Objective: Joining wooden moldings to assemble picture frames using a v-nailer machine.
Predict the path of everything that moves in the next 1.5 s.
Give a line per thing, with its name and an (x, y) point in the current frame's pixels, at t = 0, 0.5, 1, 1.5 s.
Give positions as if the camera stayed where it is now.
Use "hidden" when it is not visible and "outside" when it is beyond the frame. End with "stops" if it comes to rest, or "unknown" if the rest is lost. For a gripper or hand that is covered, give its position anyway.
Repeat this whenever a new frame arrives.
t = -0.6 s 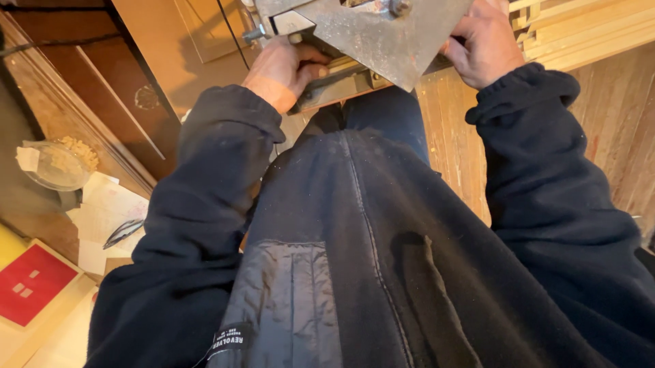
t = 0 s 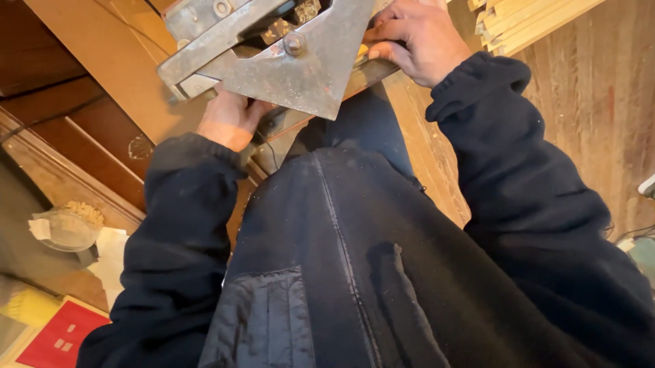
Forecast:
light wooden molding strip: (361, 53) (362, 51) (291, 94) (293, 86)

